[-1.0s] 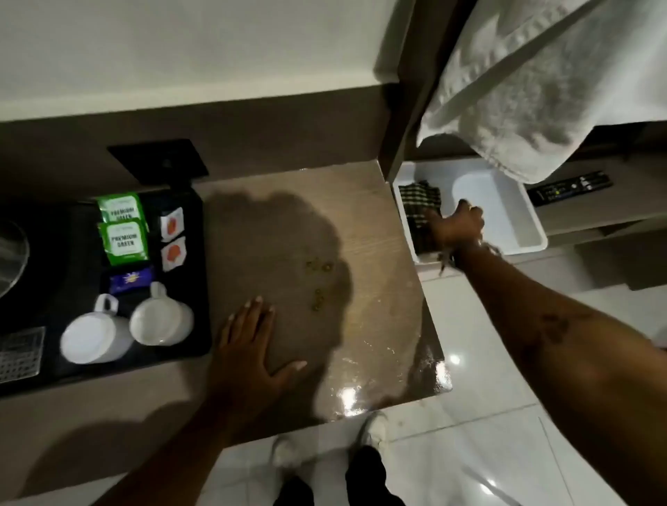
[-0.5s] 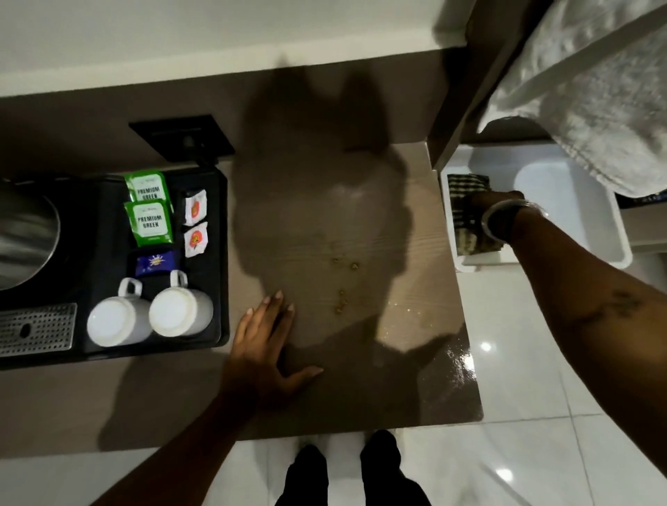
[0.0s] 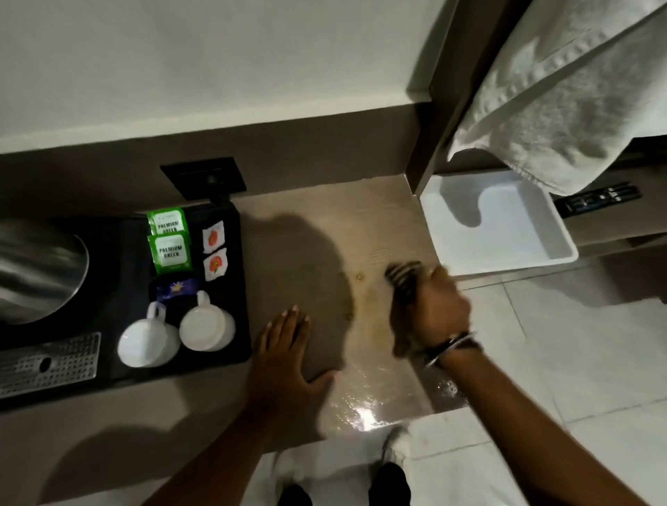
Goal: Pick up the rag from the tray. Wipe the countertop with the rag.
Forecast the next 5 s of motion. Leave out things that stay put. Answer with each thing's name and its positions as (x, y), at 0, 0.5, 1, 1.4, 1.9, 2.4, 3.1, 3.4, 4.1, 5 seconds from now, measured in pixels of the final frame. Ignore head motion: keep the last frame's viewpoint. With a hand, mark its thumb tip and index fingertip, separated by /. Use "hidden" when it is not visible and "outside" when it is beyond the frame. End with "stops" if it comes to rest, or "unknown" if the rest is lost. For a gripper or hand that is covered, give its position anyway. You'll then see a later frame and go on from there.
dark checkered rag: (406, 287) (377, 307) (418, 296) (392, 332) (317, 314) (297, 232) (315, 281) (360, 198) (315, 285) (411, 312)
left hand: (337, 371)/(308, 319) (305, 402)/(299, 342) (305, 405)/(309, 356) (302, 408)/(311, 364) (303, 408)/(309, 368) (305, 405)/(313, 363) (302, 412)/(311, 369) (304, 406)/(313, 365) (305, 411)/(311, 366) (301, 415)/(305, 371)
right hand: (404, 285)/(411, 274) (348, 327)/(380, 285) (393, 301)/(427, 277) (376, 355)/(388, 319) (307, 346)/(305, 306) (285, 250)/(293, 219) (304, 307)/(309, 271) (333, 202)/(359, 186) (304, 302)/(311, 273) (385, 314)/(413, 293)

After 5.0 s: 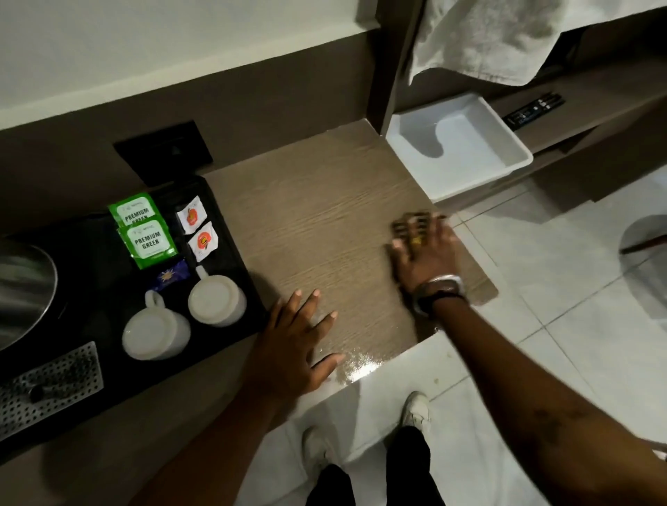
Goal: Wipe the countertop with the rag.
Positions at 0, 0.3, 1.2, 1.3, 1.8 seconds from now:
dark checkered rag: (416, 234) (414, 266) (298, 175) (282, 228) (297, 178)
right hand: (394, 240)/(411, 218) (398, 280)/(409, 255) (286, 197)/(289, 166) (284, 250)/(275, 216) (282, 203)/(294, 167)

